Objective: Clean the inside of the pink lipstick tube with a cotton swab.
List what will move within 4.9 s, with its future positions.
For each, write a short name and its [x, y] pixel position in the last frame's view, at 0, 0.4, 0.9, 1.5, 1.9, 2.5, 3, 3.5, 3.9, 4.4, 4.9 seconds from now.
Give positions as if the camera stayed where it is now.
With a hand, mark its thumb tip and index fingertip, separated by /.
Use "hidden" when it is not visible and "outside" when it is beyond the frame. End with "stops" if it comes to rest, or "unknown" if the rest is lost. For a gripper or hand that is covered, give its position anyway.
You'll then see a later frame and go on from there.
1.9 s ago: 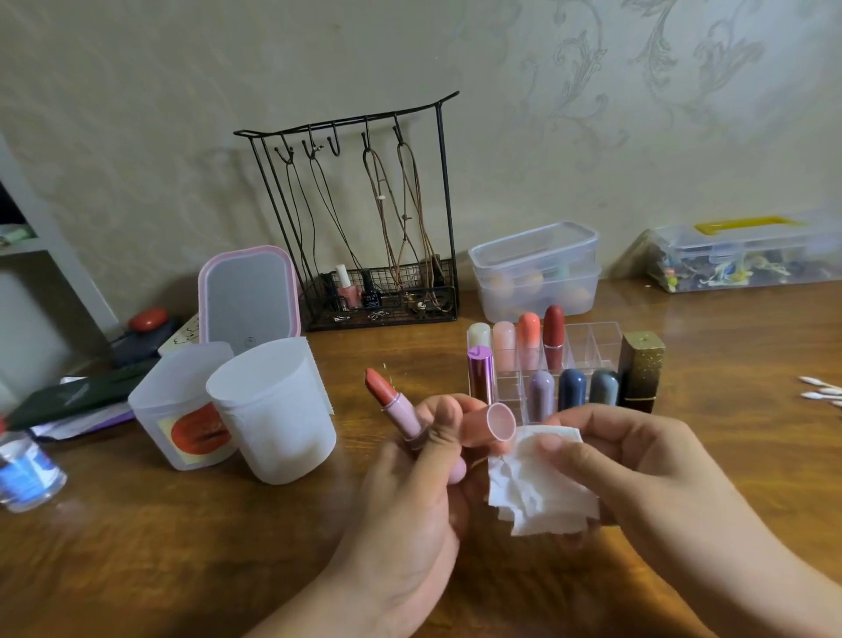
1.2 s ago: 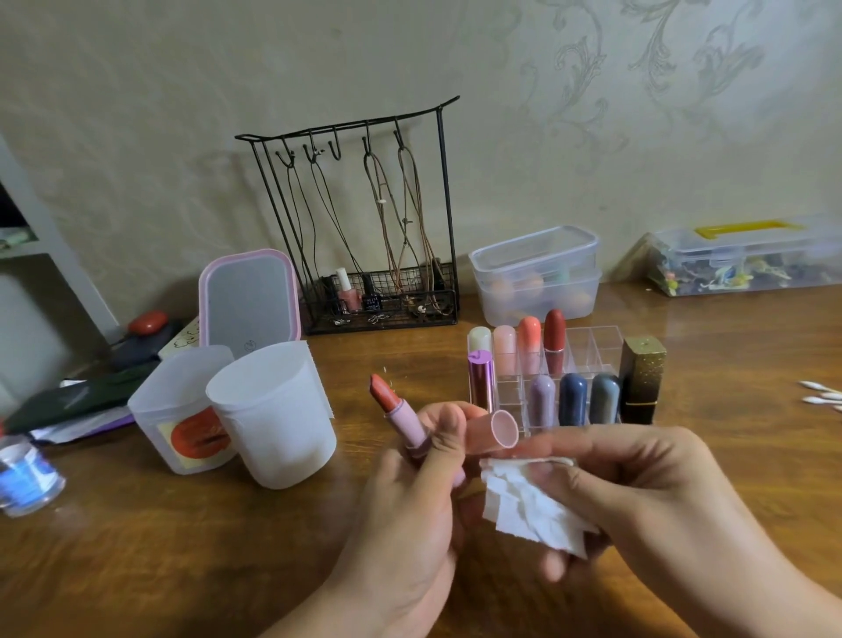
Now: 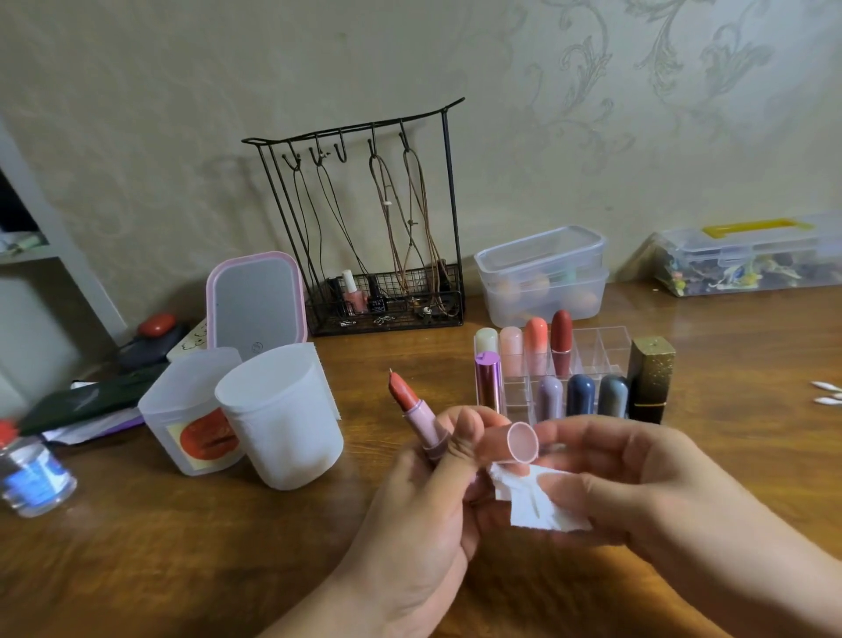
pink lipstick tube: [430, 429] [435, 433] [446, 437] [432, 433] [427, 432] [440, 433] [447, 438] [465, 459] [447, 440] [459, 443] [455, 448]
pink lipstick cap: [509, 445] [512, 452] [528, 465] [503, 444] [501, 439] [510, 463] [522, 473] [545, 479] [527, 460] [523, 495] [526, 478]
white tissue: [539, 499] [539, 494] [550, 499] [569, 445] [550, 437] [545, 466] [549, 468] [563, 477] [547, 459] [545, 476] [542, 493]
left hand: [480, 420]/[523, 440] [487, 422]/[534, 444] [508, 411]/[541, 444] [489, 422]/[522, 434] [489, 421]/[506, 423] [500, 421]/[532, 458] [519, 440]/[548, 478] [557, 478]/[557, 473] [520, 431]/[536, 460] [513, 435]/[537, 480] [522, 435]/[552, 460]
right hand: [531, 496]/[517, 469] [522, 505]/[533, 484] [537, 497]/[533, 473] [568, 475]/[565, 451] [579, 477]/[559, 408] [582, 457]/[557, 443] [565, 472]/[558, 453] [553, 479]/[600, 519] [540, 456]/[599, 517] [559, 520]/[561, 530] [526, 506]/[568, 533]

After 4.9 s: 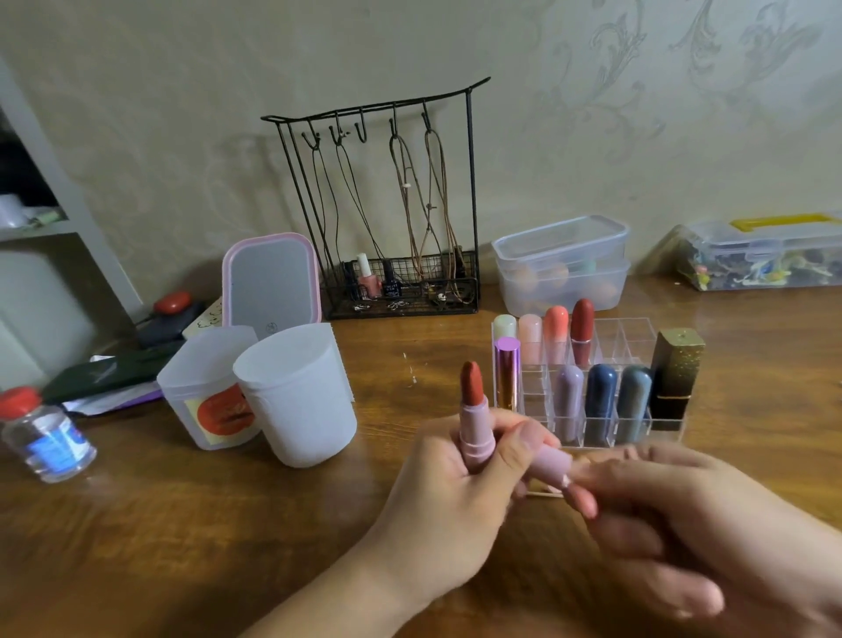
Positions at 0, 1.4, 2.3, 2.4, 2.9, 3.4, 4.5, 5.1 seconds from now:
pink lipstick tube: [476, 431] [470, 429] [457, 407] [465, 412] [471, 417] [511, 417] [535, 410] [527, 409]
pink lipstick cap: [549, 464] [527, 434] [543, 425] [555, 437] [578, 490] [619, 467] [634, 463] [643, 394]
white tissue: [570, 479] [587, 444] [500, 529] stops
left hand: [547, 421]/[576, 448] [536, 420]/[563, 423] [529, 399]/[558, 410] [536, 412]/[572, 415] [549, 415]/[574, 389] [510, 413]/[533, 382] [542, 410]/[543, 384] [552, 446]/[531, 394]
right hand: [550, 492]/[593, 520] [596, 433]/[591, 450] [528, 500]/[507, 391] [536, 487]/[505, 418] [512, 491]/[486, 498] [553, 459]/[519, 483] [522, 475]/[528, 448] [635, 402]/[628, 381]

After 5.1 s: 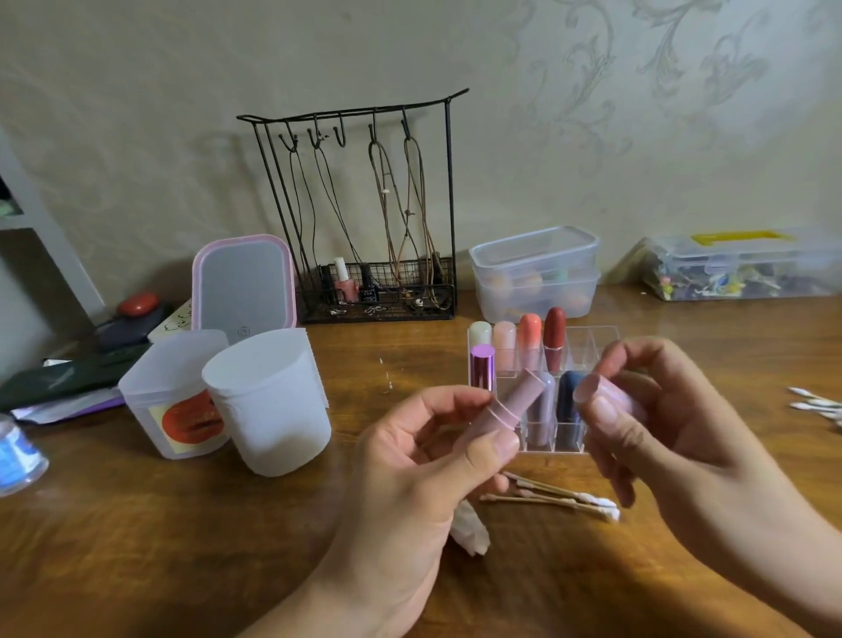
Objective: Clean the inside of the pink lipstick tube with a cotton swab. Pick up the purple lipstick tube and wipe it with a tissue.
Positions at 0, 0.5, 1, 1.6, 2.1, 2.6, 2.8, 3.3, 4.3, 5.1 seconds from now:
pink lipstick tube: [500, 416] [502, 440] [501, 453] [532, 404] [510, 425] stops
pink lipstick cap: [609, 401] [575, 417] [566, 436] [567, 381] [510, 387] [514, 394] stops
light purple lipstick tube: [541, 424] [541, 424] [541, 424] [541, 424] [541, 424] [541, 424] [541, 424] [498, 435] [413, 374] [392, 376]
light purple lipstick cap: [545, 387] [545, 387] [545, 387] [545, 387] [545, 387] [545, 387] [548, 391] [538, 393] [531, 448] [481, 480]
left hand: [524, 452]/[505, 401] [550, 473]/[511, 415] [571, 483]/[518, 422] [482, 424]/[478, 385] [483, 428]/[490, 406] [530, 473]/[535, 455] [523, 469]/[531, 452] [536, 438]/[539, 435] [421, 384]/[451, 385] [401, 380]/[425, 380]
right hand: [602, 409]/[596, 388] [588, 423]/[569, 397] [580, 444]/[578, 427] [554, 396]/[556, 367] [549, 435]/[512, 377] [543, 382]/[535, 358] [553, 411]/[537, 366] [555, 396]/[532, 366] [523, 464]/[525, 442] [472, 484]/[497, 477]

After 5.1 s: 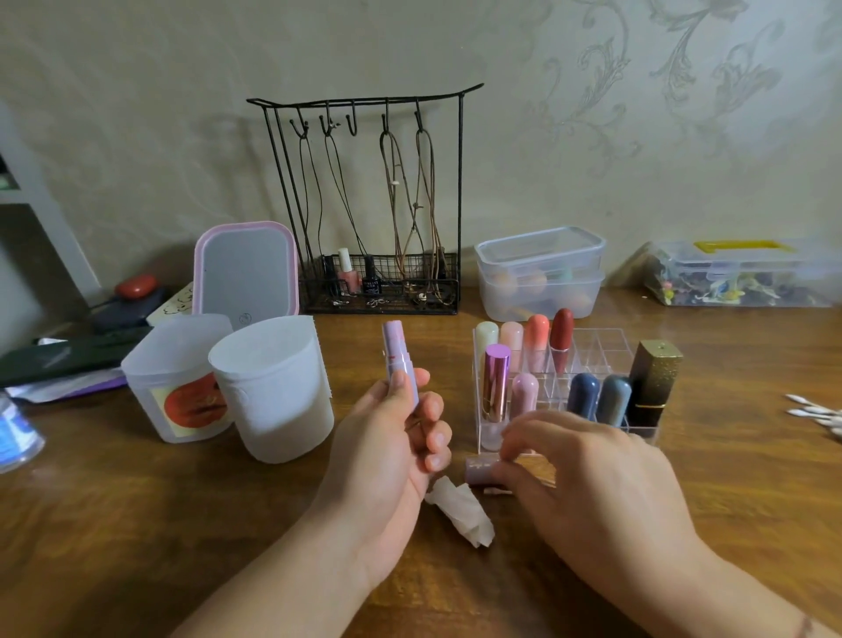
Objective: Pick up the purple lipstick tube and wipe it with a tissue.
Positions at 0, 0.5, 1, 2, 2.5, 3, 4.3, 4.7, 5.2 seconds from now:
white tissue: [460, 512] [460, 512] [457, 486] [519, 459] [518, 454] [516, 450] [470, 421] [494, 443] [494, 438]
light purple lipstick tube: [400, 367] [413, 354] [390, 354] [465, 392] [489, 394] [559, 360] [539, 382] [528, 395] [522, 401]
left hand: [410, 371]/[434, 372] [432, 365]/[457, 365] [398, 360]/[435, 368] [554, 462]/[532, 414] unknown
right hand: [478, 477]/[503, 470] [486, 451]/[483, 439] [464, 495]/[473, 488] [493, 455]/[499, 432] [477, 476]/[488, 382] [523, 405]/[542, 359] [540, 427]/[519, 377] [522, 441]/[542, 411] [525, 440]/[533, 408]

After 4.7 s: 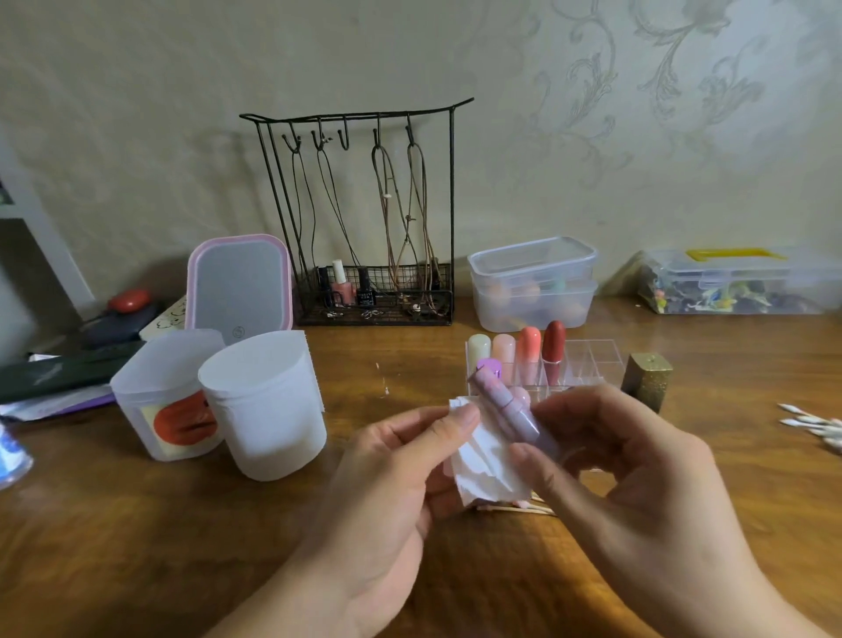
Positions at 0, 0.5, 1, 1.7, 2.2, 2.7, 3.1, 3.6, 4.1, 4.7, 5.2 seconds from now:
white tissue: [484, 460] [484, 455] [483, 465] [477, 467] [482, 471] [471, 462] [477, 465] [464, 455] [461, 455] [467, 460] [460, 450]
light purple lipstick tube: [516, 413] [509, 419] [487, 436] [481, 431] [469, 424] [469, 426] [478, 418] [470, 419] [474, 430] [482, 439] [472, 428]
left hand: [479, 419]/[502, 419] [510, 448]/[505, 408] [516, 460]/[522, 421] [517, 453]/[512, 430] [515, 446]/[520, 416] [509, 447]/[515, 420] [506, 448]/[519, 408] [497, 453]/[505, 406] [487, 443]/[497, 400] [498, 437]/[508, 403] [485, 434]/[494, 400]
right hand: [511, 459]/[530, 428] [512, 459]/[521, 426] [486, 482]/[500, 437] [542, 450]/[499, 456] [525, 445]/[490, 488] [492, 489]/[476, 486] [523, 488]/[515, 539] [504, 487]/[488, 480] [510, 482]/[494, 561] [517, 470]/[516, 551] [521, 484]/[488, 510]

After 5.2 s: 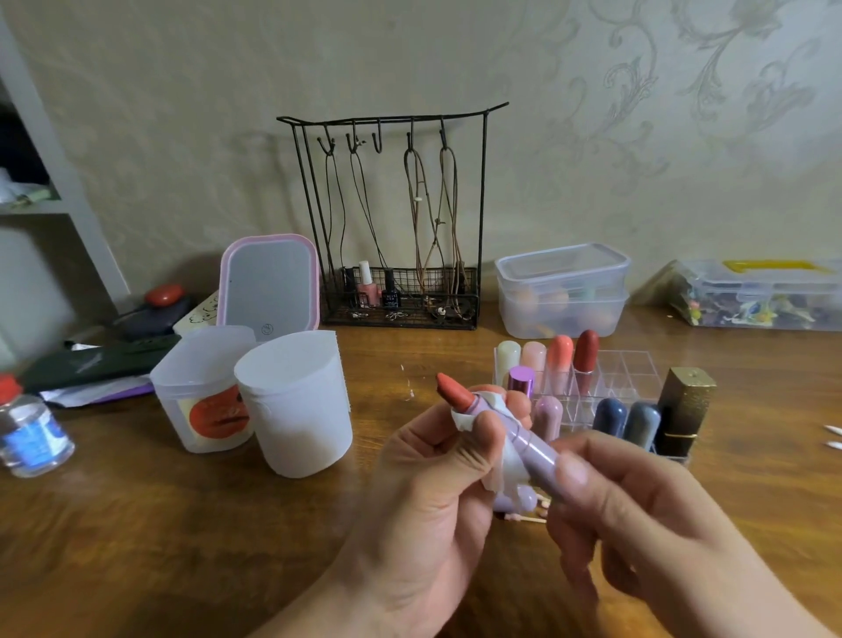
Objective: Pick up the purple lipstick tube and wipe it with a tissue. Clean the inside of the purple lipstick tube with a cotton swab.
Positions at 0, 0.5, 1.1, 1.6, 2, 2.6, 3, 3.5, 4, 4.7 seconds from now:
white tissue: [504, 460] [507, 469] [512, 472] [507, 463] [527, 477] [514, 430] [499, 440] [774, 511] outside [638, 531]
light purple lipstick tube: [514, 438] [520, 447] [521, 444] [515, 439] [525, 445] [538, 414] [531, 405] [814, 462] outside [674, 477]
left hand: [535, 446]/[536, 411] [536, 439]/[545, 416] [540, 452]/[540, 415] [536, 459]/[542, 418] [545, 456]/[553, 418] [581, 464]/[587, 442] [546, 422]/[555, 453] outside/[827, 506] outside [736, 521]/[685, 499]
right hand: [568, 499]/[525, 522] [563, 478]/[543, 576] [558, 477]/[527, 554] [578, 455]/[516, 534] [547, 409]/[512, 383] [586, 422]/[540, 481] [679, 443]/[726, 492] outside outside outside

